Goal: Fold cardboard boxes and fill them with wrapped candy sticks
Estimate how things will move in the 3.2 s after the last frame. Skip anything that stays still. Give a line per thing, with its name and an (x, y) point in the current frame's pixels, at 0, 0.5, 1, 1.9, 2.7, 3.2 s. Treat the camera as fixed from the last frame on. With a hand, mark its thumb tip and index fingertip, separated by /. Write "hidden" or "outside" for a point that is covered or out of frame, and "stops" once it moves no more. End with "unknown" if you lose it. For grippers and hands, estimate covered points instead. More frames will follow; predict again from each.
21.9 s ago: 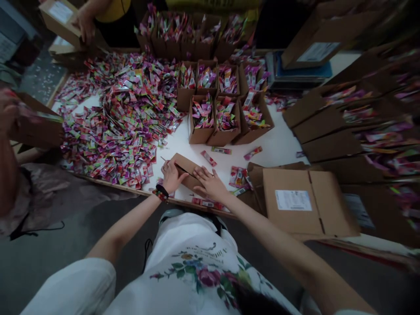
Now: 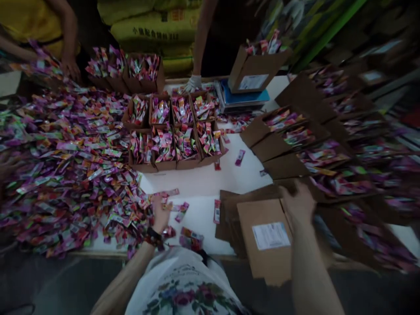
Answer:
folding cardboard box with white label: (276, 238) (295, 245) (181, 284) (170, 260) (171, 281) (138, 256)
right hand: (266, 177)/(274, 170) (326, 236)/(336, 227) (212, 267)/(216, 255) (182, 245)/(191, 228) (175, 310)/(170, 258) unknown

